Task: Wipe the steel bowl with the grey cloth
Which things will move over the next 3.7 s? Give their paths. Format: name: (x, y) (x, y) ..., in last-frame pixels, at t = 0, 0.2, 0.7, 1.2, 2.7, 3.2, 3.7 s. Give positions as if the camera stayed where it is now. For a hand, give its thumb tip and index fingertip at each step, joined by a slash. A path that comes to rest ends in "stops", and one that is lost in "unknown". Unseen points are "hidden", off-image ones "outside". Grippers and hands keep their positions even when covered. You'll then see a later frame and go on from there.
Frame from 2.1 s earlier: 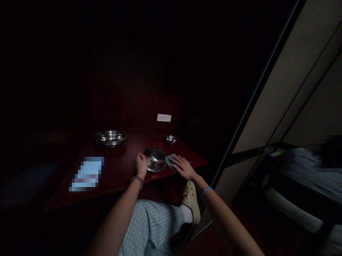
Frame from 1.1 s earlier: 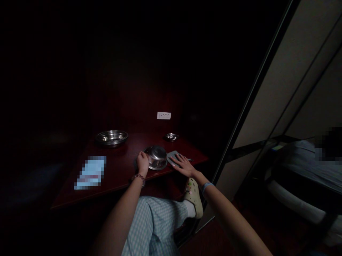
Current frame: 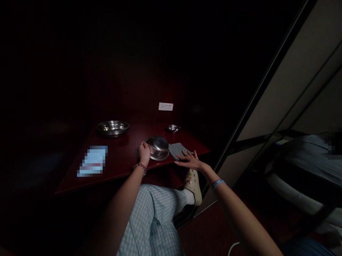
grey cloth: (178, 151) (177, 150) (178, 149) (179, 156) (156, 142) (160, 143) hidden
right hand: (174, 162)/(176, 155) (175, 160)/(175, 155) (171, 153)/(170, 147) (173, 171)/(171, 154) (149, 141)/(147, 139) (155, 136)/(154, 137) unknown

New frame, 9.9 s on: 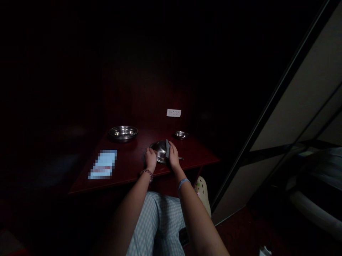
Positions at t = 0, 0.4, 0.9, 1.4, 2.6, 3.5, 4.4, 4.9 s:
grey cloth: (168, 149) (168, 149) (168, 149) (169, 150) (169, 149) (169, 149) (168, 149) (159, 147)
right hand: (170, 146)/(167, 141) (170, 146)/(167, 141) (171, 146)/(167, 141) (172, 146)/(168, 142) (172, 146)/(168, 142) (172, 146)/(168, 141) (171, 146)/(167, 141) (157, 155)/(157, 142)

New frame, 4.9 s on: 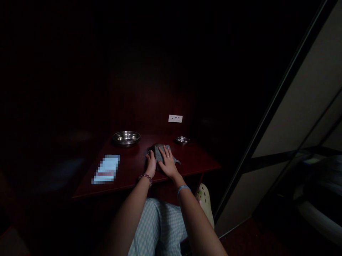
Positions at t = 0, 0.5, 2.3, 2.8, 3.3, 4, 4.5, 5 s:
steel bowl: (160, 156) (159, 155) (165, 149) (165, 150) (163, 149) (164, 149) stops
grey cloth: (161, 153) (163, 154) (177, 157) (176, 159) (172, 161) (171, 156) stops
right hand: (159, 161)/(159, 148) (163, 162)/(163, 145) (189, 150)/(171, 146) (186, 149)/(171, 148) (175, 152)/(172, 155) (171, 155)/(171, 152) stops

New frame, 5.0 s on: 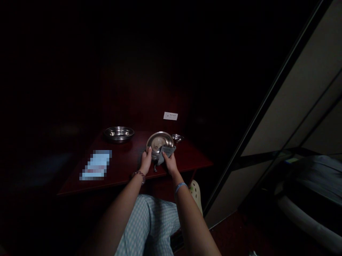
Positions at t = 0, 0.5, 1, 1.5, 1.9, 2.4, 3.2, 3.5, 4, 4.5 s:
left hand: (153, 144)/(154, 150) (151, 148)/(153, 153) (151, 145)/(153, 150) (158, 150)/(157, 149) (154, 151)/(154, 149) (161, 154)/(155, 145) (159, 149)/(156, 144) (160, 152)/(154, 144) (152, 145)/(153, 144) (158, 151)/(155, 146)

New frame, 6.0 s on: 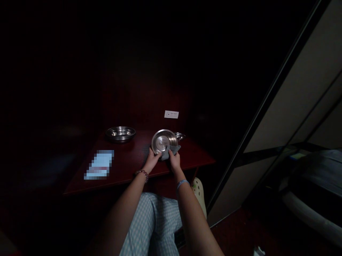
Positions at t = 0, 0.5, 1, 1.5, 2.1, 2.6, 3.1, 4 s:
left hand: (162, 150)/(157, 143) (155, 144)/(156, 143) (158, 149)/(155, 143) (162, 148)/(158, 143) (154, 148)/(155, 148) (163, 152)/(159, 144) (156, 149)/(155, 148) (154, 146)/(154, 145)

